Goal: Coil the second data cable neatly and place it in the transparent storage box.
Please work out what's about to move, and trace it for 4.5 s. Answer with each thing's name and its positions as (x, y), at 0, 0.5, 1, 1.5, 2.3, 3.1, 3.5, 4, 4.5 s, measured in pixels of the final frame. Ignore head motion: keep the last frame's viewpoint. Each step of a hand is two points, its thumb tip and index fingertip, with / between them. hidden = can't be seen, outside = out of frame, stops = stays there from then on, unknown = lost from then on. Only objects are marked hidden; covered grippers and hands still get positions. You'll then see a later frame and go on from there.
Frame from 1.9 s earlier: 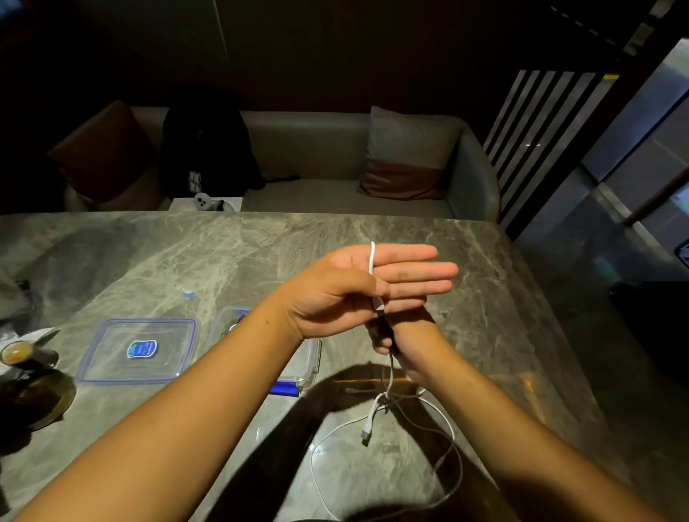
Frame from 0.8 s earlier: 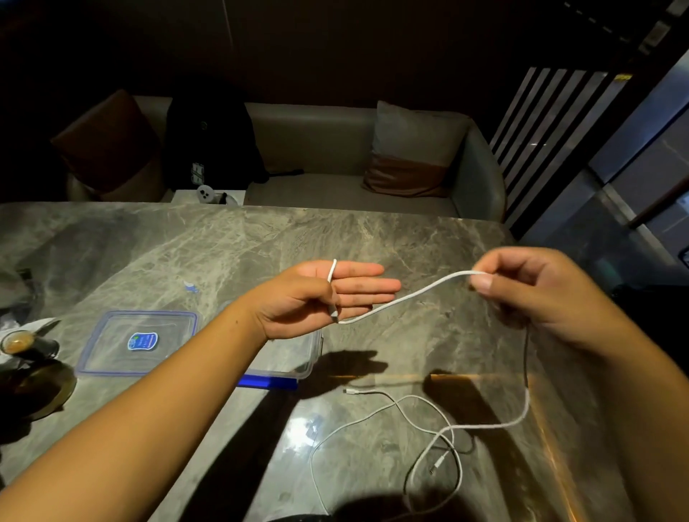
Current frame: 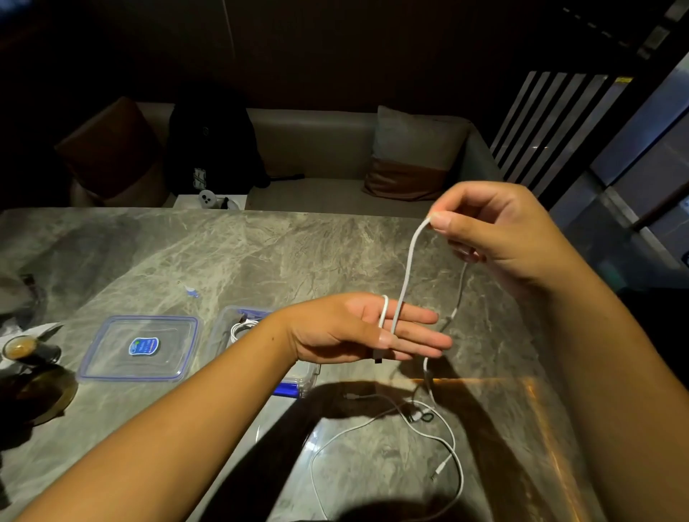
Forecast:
white data cable: (409, 264) (411, 298) (386, 306) (379, 303) (383, 316) (396, 304) (383, 304) (359, 305) (345, 305)
left hand: (392, 340)/(429, 315) (426, 359)/(470, 335) (405, 317)/(445, 294) (389, 282)/(418, 263) (379, 307)/(402, 291) (413, 328)/(447, 321) (395, 324)/(437, 308) (369, 298)/(412, 280) (350, 283)/(376, 265)
right hand: (428, 218)/(430, 225) (370, 232)/(372, 236) unknown

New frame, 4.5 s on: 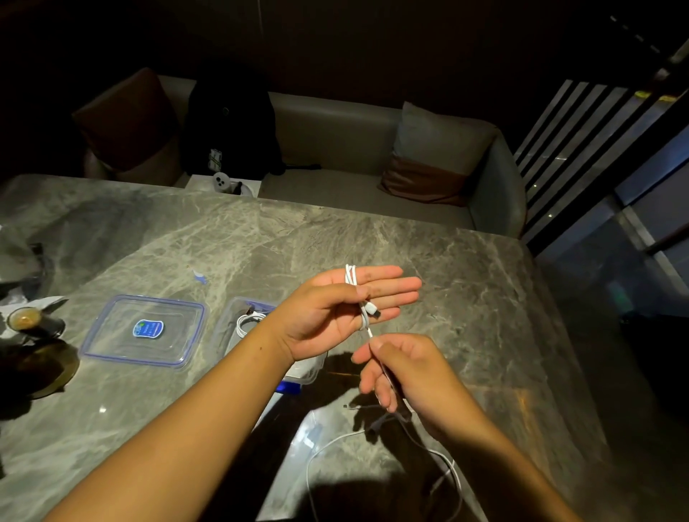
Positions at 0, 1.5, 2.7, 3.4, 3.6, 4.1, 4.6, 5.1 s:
white data cable: (364, 315) (409, 326) (394, 321) (372, 320) (374, 331) (396, 336) stops
left hand: (372, 293)/(400, 276) (431, 339)/(461, 337) (410, 300)/(441, 287) (383, 299)/(404, 286) (385, 311)/(407, 300) (405, 333)/(431, 321) (412, 345)/(445, 345) (405, 305)/(447, 341)
right hand: (373, 341)/(354, 359) (406, 266)/(410, 292) (396, 311)/(387, 317) (377, 361)/(373, 380) (406, 323)/(402, 347) (416, 305)/(425, 320) (396, 309)/(392, 300) (401, 304)/(385, 296)

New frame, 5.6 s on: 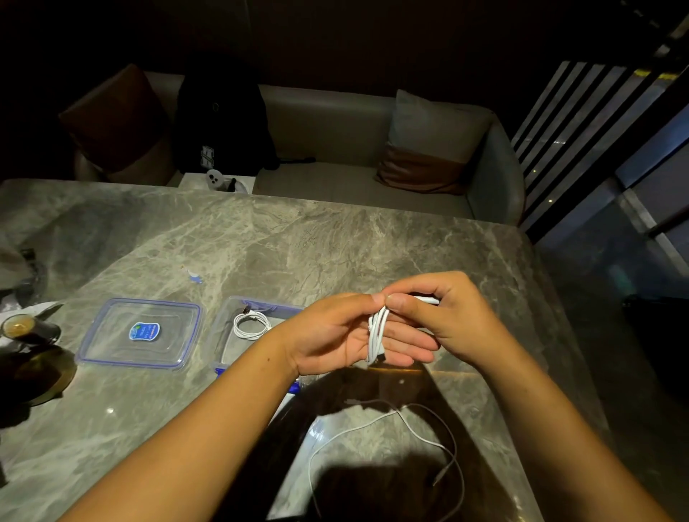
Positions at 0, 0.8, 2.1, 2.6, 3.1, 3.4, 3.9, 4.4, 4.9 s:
white data cable: (377, 332) (383, 311) (376, 325) (368, 325) (376, 321) (371, 318) (362, 321) (351, 327) (318, 334)
left hand: (393, 299)/(422, 325) (386, 303)/(386, 288) (374, 295)/(370, 306) (363, 298)/(365, 308) (367, 294)/(365, 306) (363, 292)/(361, 302) (341, 284)/(360, 292) (344, 309)/(355, 305) (314, 316)/(321, 309)
right hand: (387, 297)/(378, 293) (402, 296)/(393, 295) (398, 294)/(395, 298) (362, 335)/(373, 298) (360, 333)/(374, 287) (381, 310)/(392, 298) (396, 312)/(395, 307) (371, 320)/(374, 312) (334, 326)/(326, 334)

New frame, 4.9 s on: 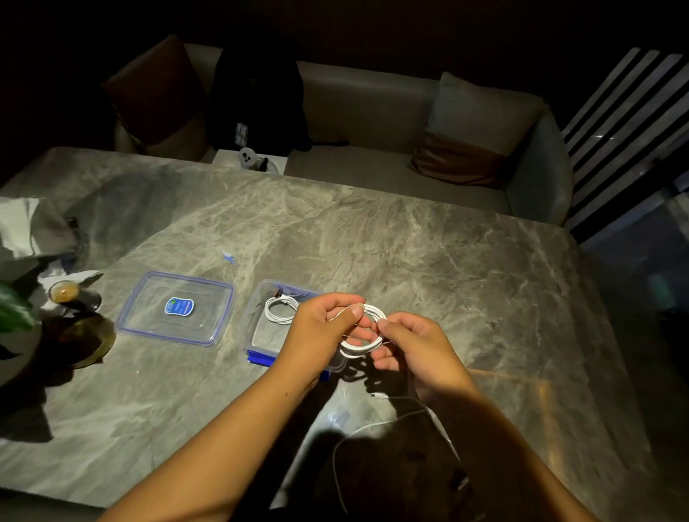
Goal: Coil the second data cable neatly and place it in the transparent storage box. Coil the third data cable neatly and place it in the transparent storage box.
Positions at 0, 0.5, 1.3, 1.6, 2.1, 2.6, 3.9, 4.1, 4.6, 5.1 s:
white data cable: (362, 329) (304, 311) (304, 312) (307, 312) (305, 312) (306, 315) (313, 322) stops
thin white data cable: (393, 441) (393, 441) (393, 441) (393, 441) (393, 441) (393, 441) (393, 441) (393, 441) (393, 441) (425, 494)
left hand: (357, 310)/(364, 302) (285, 300)/(294, 297) (285, 308)/(291, 314) (289, 312)/(289, 316) (292, 310)/(292, 309) (292, 311)/(285, 312) (325, 350)/(321, 323) (333, 362)/(326, 332) (389, 376)/(385, 338) (412, 406)/(410, 379)
right hand: (377, 321)/(369, 329) (315, 310)/(310, 312) (311, 311)/(315, 319) (318, 307)/(322, 311) (317, 306)/(329, 301) (318, 311)/(318, 325) (347, 350)/(359, 319) (352, 361)/(364, 324) (420, 385)/(430, 356) (443, 419)/(449, 408)

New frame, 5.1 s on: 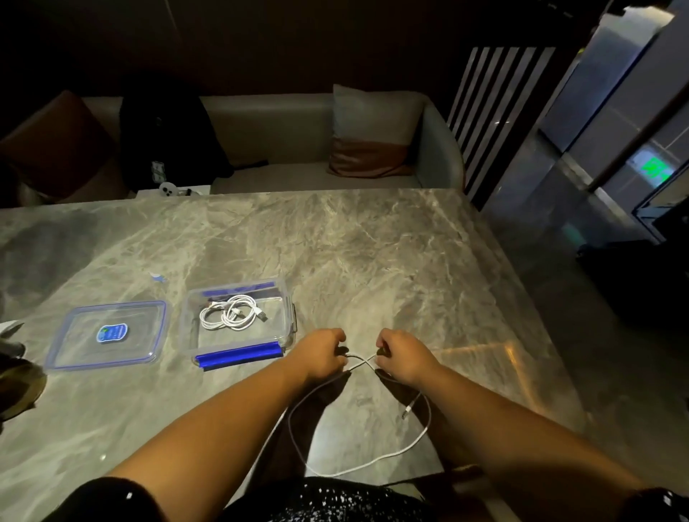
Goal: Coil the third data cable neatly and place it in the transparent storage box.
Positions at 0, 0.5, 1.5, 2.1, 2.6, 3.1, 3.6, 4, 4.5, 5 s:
thin white data cable: (360, 414) (355, 409) (350, 389) (356, 358) (333, 327) (336, 330) (307, 334) (301, 296) (360, 247) (367, 194)
left hand: (346, 355)/(342, 336) (348, 360)/(339, 352) (337, 322)/(330, 331) (319, 312)/(346, 299) (306, 311)/(349, 289) (308, 309)/(357, 283) (296, 259)/(335, 220) (278, 254)/(310, 213) (264, 267)/(296, 229) (288, 283)/(330, 250)
right hand: (376, 359)/(380, 350) (363, 365)/(374, 359) (359, 327)/(371, 340) (329, 262)/(337, 273) (315, 225)/(321, 230) (309, 227)/(316, 236) (307, 283)/(297, 297) (282, 290)/(281, 305) (357, 251)/(365, 261) (362, 192)/(366, 194)

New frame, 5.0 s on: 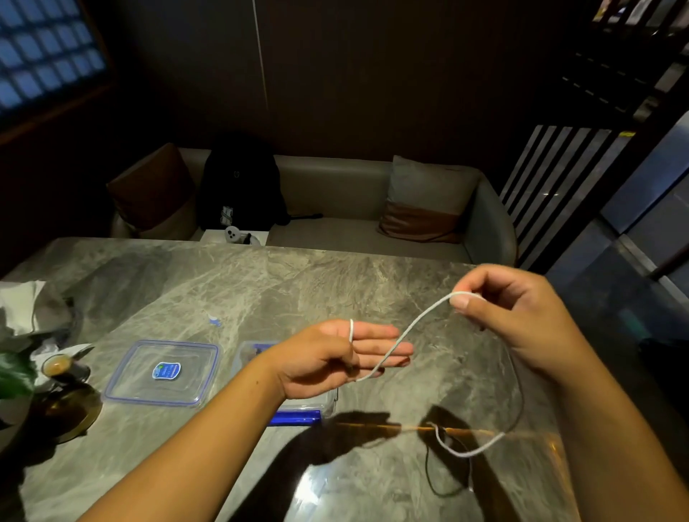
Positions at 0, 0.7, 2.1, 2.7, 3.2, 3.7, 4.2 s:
thin white data cable: (447, 298) (382, 321) (405, 336) (419, 362) (391, 360) (390, 383) (419, 366)
left hand: (356, 369)/(397, 339) (416, 413)/(465, 385) (425, 375)/(472, 375) (445, 394)/(485, 389) (403, 334)/(437, 312) (395, 327)/(417, 306) (400, 362)/(430, 355)
right hand: (447, 302)/(453, 306) (370, 275)/(378, 269) (388, 272)/(395, 276) (365, 305)/(372, 314) (385, 384)/(385, 384) (383, 396)/(380, 406) (438, 349)/(441, 358)

